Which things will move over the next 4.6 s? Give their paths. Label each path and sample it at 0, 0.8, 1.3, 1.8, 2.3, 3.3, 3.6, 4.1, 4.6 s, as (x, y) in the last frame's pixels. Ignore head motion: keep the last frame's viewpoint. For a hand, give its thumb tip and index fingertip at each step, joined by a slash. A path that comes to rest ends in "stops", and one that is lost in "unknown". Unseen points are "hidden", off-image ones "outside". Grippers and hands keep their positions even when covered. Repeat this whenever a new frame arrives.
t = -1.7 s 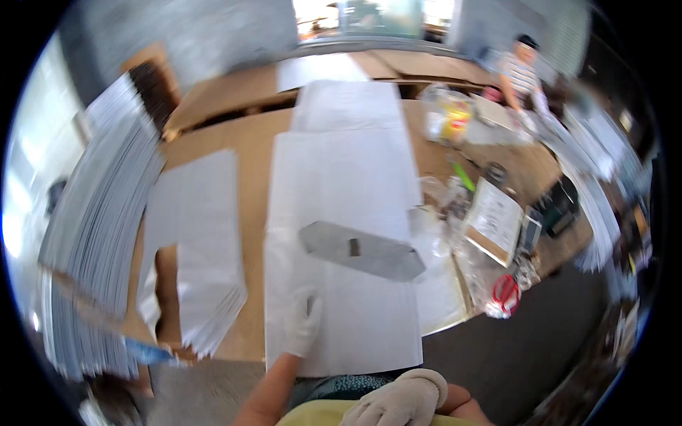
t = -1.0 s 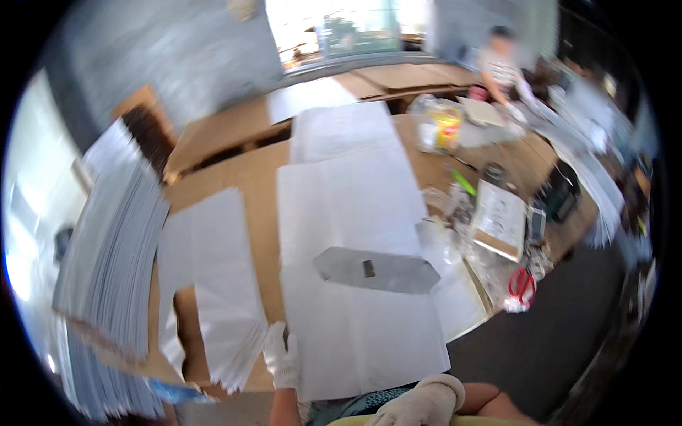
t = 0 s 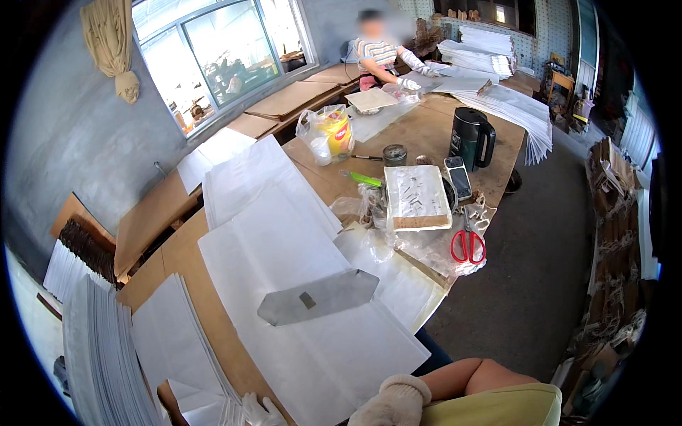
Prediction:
grey metal template plate: (317, 298) (317, 298) (317, 298) (317, 298) (317, 298) (307, 290) (310, 264) (309, 270) (309, 270)
left hand: (265, 396)/(253, 392) (265, 395)/(252, 391) (265, 396)/(253, 392) (266, 396)/(254, 392) (265, 396)/(255, 392) (265, 397)/(253, 394) (266, 394)/(255, 391) (268, 399)/(256, 393) (289, 395)/(285, 387)
right hand: outside (313, 372)/(305, 359) (339, 354)/(330, 341) (342, 354)/(329, 340) (342, 355)/(330, 341) (327, 332)/(321, 309) (327, 304)/(318, 283) (370, 351)/(360, 336) (437, 357)/(419, 347)

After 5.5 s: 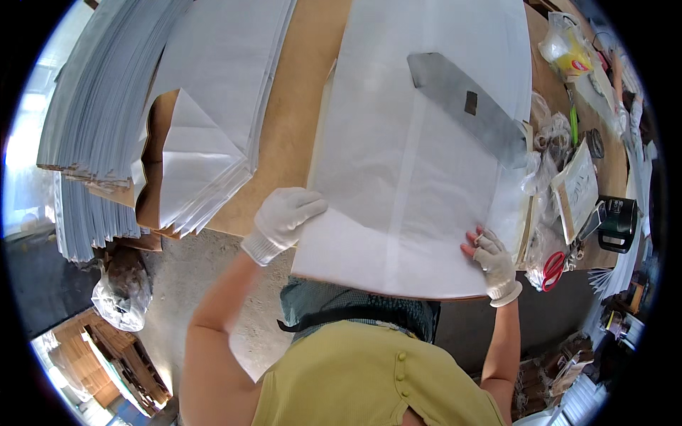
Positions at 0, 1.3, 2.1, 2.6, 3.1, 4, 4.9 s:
white paper bag with brown lining: (418, 133) (418, 134) (419, 136) (426, 127) (458, 150) (443, 151) (426, 142)
left hand: (314, 214)/(321, 205) (381, 188)/(381, 166) (377, 189)/(373, 160) (397, 194)/(408, 151) (403, 277)/(399, 270) (448, 202)/(441, 203) (378, 192)/(375, 161)
right hand: (471, 260)/(469, 244) (489, 198)/(490, 200) (439, 183)/(454, 158) (488, 190)/(504, 173) (477, 220)/(479, 213) (446, 248)/(460, 225) (420, 207)/(436, 173)

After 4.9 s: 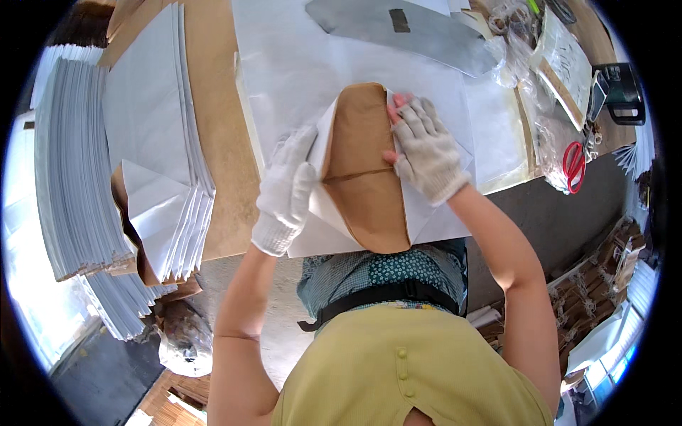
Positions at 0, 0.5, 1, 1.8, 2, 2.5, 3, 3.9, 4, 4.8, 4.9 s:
grey metal template plate: (403, 28) (403, 28) (403, 28) (403, 28) (410, 28) (405, 31) (406, 30) (367, 169) stops
white paper bag with brown lining: (357, 83) (351, 83) (353, 85) (359, 60) (364, 57) (365, 59) (369, 56) (350, 83) (351, 88) (362, 94) (362, 92)
left hand: (314, 164)/(309, 130) (263, 134)/(298, 124) (318, 151)/(300, 119) (351, 165)/(325, 122) (343, 174)/(319, 134) (342, 175)/(319, 137) (342, 179)/(319, 140) (298, 205)/(292, 197) (298, 204)/(292, 197) (334, 208)/(331, 201) (336, 204)/(328, 189)
right hand: (393, 152)/(393, 108) (310, 174)/(305, 156) (406, 180)/(388, 156) (452, 75)/(459, 60) (481, 63)/(492, 55) (489, 68)/(498, 67) (461, 71)/(489, 56) (463, 154)/(465, 137) (462, 155)/(463, 138) (444, 192)/(440, 160) (438, 187)/(435, 154)

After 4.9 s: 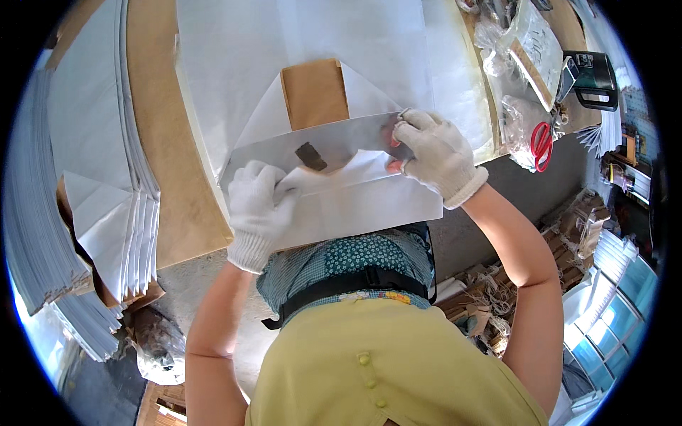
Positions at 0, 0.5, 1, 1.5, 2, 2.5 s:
grey metal template plate: (318, 153) (323, 138) (314, 152) (324, 154) (309, 146) (311, 112)
white paper bag with brown lining: (311, 70) (305, 72) (303, 62) (299, 42) (295, 34) (300, 39)
left hand: (288, 194)/(278, 179) (283, 148)/(282, 127) (311, 185)/(317, 171) (317, 150)/(306, 120) (233, 160)/(221, 140) (204, 151)/(210, 148)
right hand: (398, 168)/(393, 133) (394, 152)/(381, 93) (371, 152)/(359, 127) (319, 138)/(313, 107) (396, 123)/(393, 94) (402, 113)/(405, 92)

